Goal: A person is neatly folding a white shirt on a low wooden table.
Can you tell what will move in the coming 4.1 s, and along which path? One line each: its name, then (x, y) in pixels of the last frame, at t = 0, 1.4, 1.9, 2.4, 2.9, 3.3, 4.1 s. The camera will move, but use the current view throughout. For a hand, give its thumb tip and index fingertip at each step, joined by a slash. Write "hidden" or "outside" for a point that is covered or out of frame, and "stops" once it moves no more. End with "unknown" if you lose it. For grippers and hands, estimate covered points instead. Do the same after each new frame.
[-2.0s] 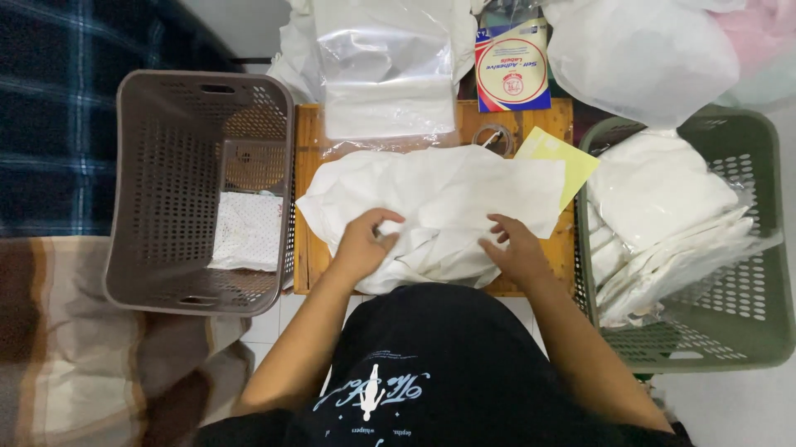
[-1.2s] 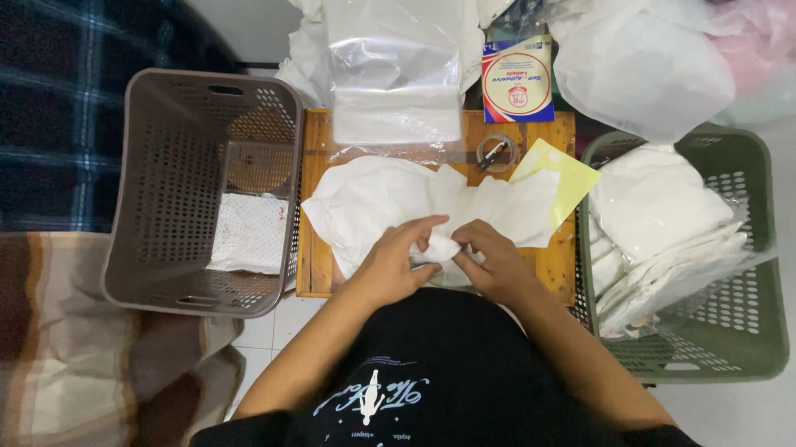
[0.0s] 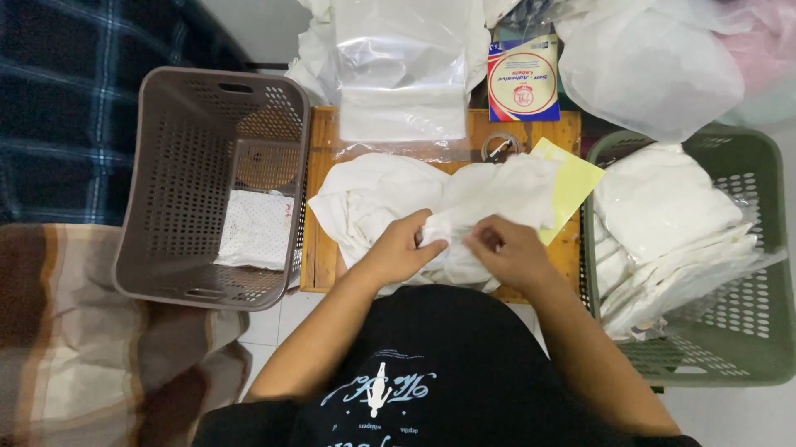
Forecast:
white shirt: (425, 214) (403, 212) (404, 223) (398, 223) (414, 236) (418, 226) (435, 231)
left hand: (440, 246)/(433, 238) (347, 226)/(300, 177) (354, 227)/(314, 200) (281, 192)/(259, 192) (326, 238)/(301, 238) (409, 258)/(414, 249) (421, 256)/(422, 238)
right hand: (472, 242)/(478, 235) (523, 175)/(527, 146) (458, 231)/(461, 229) (517, 205)/(508, 207) (516, 275)/(528, 274) (502, 251)/(517, 241) (559, 236)/(556, 226)

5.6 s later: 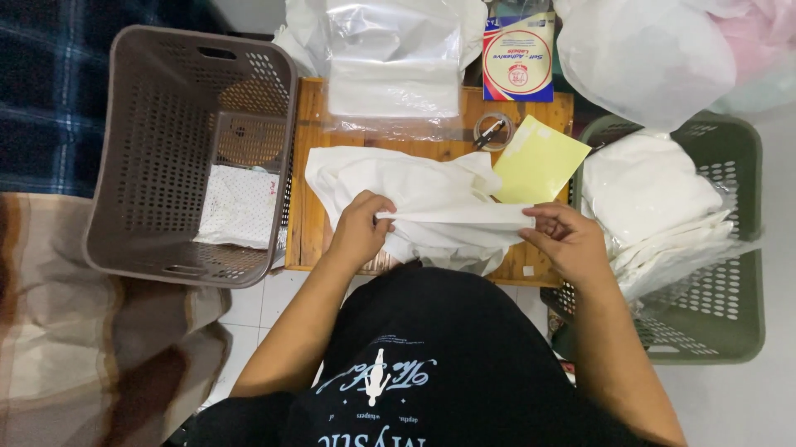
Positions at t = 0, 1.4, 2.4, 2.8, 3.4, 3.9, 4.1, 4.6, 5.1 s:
white shirt: (420, 205) (419, 205) (420, 206) (406, 189) (410, 186) (421, 201) (420, 207) (418, 212) (420, 200)
left hand: (386, 220)/(394, 213) (379, 219)/(385, 212) (394, 224)/(390, 204) (443, 228)/(448, 223) (436, 219)/(440, 212) (403, 211)/(407, 198) (375, 200)/(379, 187) (326, 186)/(330, 179) (416, 226)/(427, 193)
right hand: (526, 235)/(530, 210) (521, 223)/(525, 212) (495, 236)/(501, 232) (462, 231)/(466, 206) (461, 231)/(464, 218) (481, 243)/(481, 225) (489, 233)/(491, 223) (501, 212)/(503, 199) (476, 226)/(487, 216)

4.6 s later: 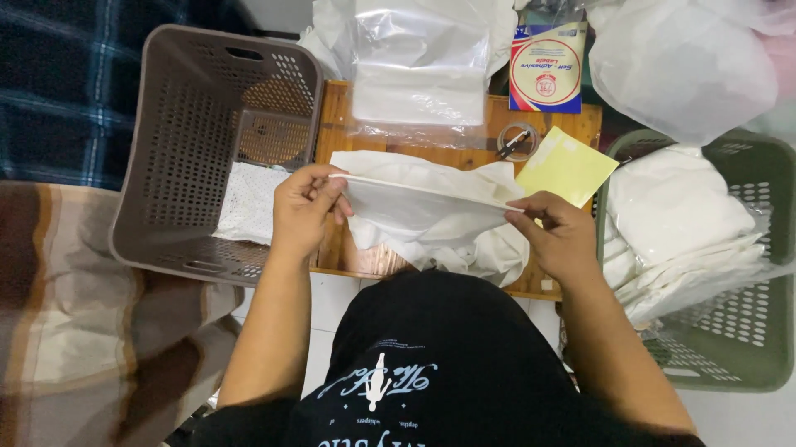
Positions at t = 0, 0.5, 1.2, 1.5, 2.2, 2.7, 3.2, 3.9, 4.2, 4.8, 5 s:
white shirt: (429, 211) (430, 200) (461, 199) (460, 186) (460, 181) (471, 190) (472, 210) (466, 204) (454, 205) (448, 217) (447, 218)
left hand: (339, 182)/(342, 175) (425, 225)/(438, 194) (317, 165)/(321, 155) (267, 169)/(263, 157) (427, 223)/(434, 223) (430, 187)/(435, 190) (368, 224)/(369, 205) (339, 211)/(338, 202) (323, 197)/(323, 194) (358, 228)/(340, 205) (375, 211)/(369, 210)
right hand: (513, 214)/(515, 201) (485, 228)/(497, 218) (607, 202)/(611, 201) (667, 195)/(692, 182) (545, 215)/(542, 218) (569, 234)/(572, 231) (600, 279)/(603, 276) (576, 253)/(592, 238) (474, 235)/(482, 217) (498, 234)/(521, 218) (521, 233)/(526, 232)

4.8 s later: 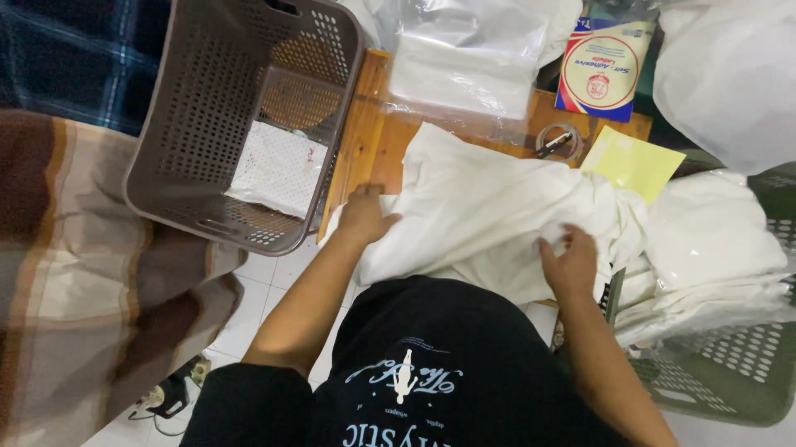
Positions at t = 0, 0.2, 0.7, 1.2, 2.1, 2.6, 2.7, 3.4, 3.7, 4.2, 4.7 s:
white shirt: (491, 217) (488, 216) (465, 218) (479, 208) (476, 193) (479, 192) (477, 192) (479, 195) (478, 193) (487, 193) (487, 207)
yellow label sheet: (634, 164) (634, 164) (634, 164) (634, 164) (634, 164) (634, 164) (634, 164) (634, 164) (617, 161) (644, 137) (626, 132)
clear tape roll: (558, 143) (558, 143) (558, 143) (558, 143) (553, 131) (570, 125) (572, 122) (586, 97) stops
black thread snips: (553, 145) (553, 145) (553, 145) (553, 145) (550, 132) (566, 125) (567, 124) (582, 101) stops
left hand: (397, 217)/(379, 190) (416, 202)/(407, 199) (366, 228)/(343, 202) (424, 227)/(420, 204) (419, 226)/(421, 198) (417, 225)/(420, 198) (417, 225)/(419, 198) (416, 223)/(419, 196) (415, 221)/(420, 193) (415, 219)/(418, 192) (413, 217)/(406, 200)
right hand: (541, 242)/(566, 228) (559, 242)/(564, 241) (533, 272)/(531, 276) (558, 187)/(567, 170) (546, 155)/(551, 151) (556, 152)/(565, 153) (559, 148)/(568, 151) (588, 135)/(609, 118) (617, 188)/(636, 189) (664, 155)/(665, 156) (643, 142)/(645, 140)

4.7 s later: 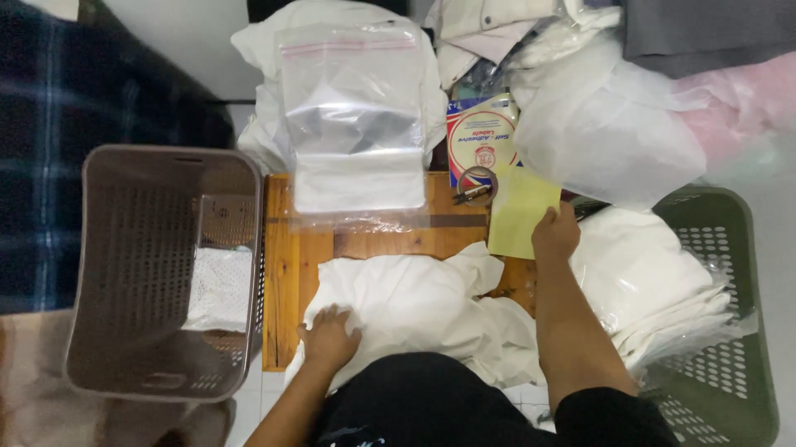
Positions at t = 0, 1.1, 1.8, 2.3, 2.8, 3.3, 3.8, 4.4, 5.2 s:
white shirt: (417, 310) (457, 310) (457, 310) (457, 310) (457, 310) (422, 319) (441, 353) (363, 389) (377, 323)
yellow label sheet: (524, 211) (529, 203) (494, 157) (491, 144) (495, 164) stops
clear tape roll: (478, 185) (470, 176) (479, 167) (476, 168) (475, 171) (487, 180) stops
black thread snips: (470, 194) (469, 180) (478, 171) (475, 169) (472, 175) (481, 191) stops
left hand: (356, 332)/(350, 314) (465, 200)/(479, 188) (478, 190)/(476, 187) (469, 191)/(472, 186) (474, 201)/(481, 181) (356, 304)/(326, 279) (342, 352)/(336, 341) (292, 326)/(288, 305) (276, 313)/(265, 317)
right hand: (551, 209)/(555, 205) (552, 235)/(552, 217) (487, 214)/(497, 197) (484, 217)/(503, 196) (500, 224)/(519, 203) (483, 300)/(493, 283) (559, 304)/(555, 286) (543, 254)/(543, 231) (522, 331)/(545, 297)

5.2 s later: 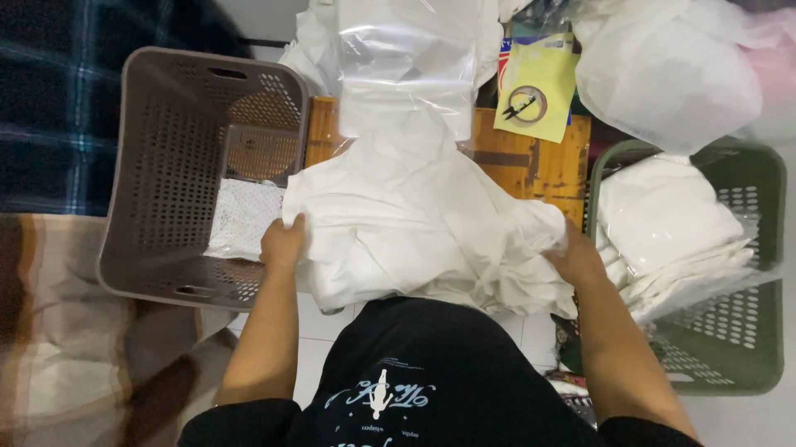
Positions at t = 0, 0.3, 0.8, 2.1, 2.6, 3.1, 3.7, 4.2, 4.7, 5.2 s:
white shirt: (417, 217) (431, 230) (434, 246) (448, 190) (459, 194) (454, 198) (454, 206) (465, 208) (450, 205) (451, 212)
left hand: (300, 217)/(285, 223) (339, 193)/(325, 172) (383, 167)/(370, 158) (331, 272)/(326, 278) (301, 256)/(299, 257) (323, 275)/(308, 274) (313, 249)/(303, 262) (282, 245)/(280, 247) (290, 258)/(297, 254) (261, 246)/(264, 260)
right hand: (544, 250)/(568, 221) (553, 241)/(564, 233) (600, 231)/(595, 228) (562, 283)/(570, 287) (663, 255)/(673, 252) (636, 292)/(646, 297) (609, 295)/(617, 303) (711, 271)/(697, 249) (605, 248)/(614, 239) (704, 261)/(705, 245)

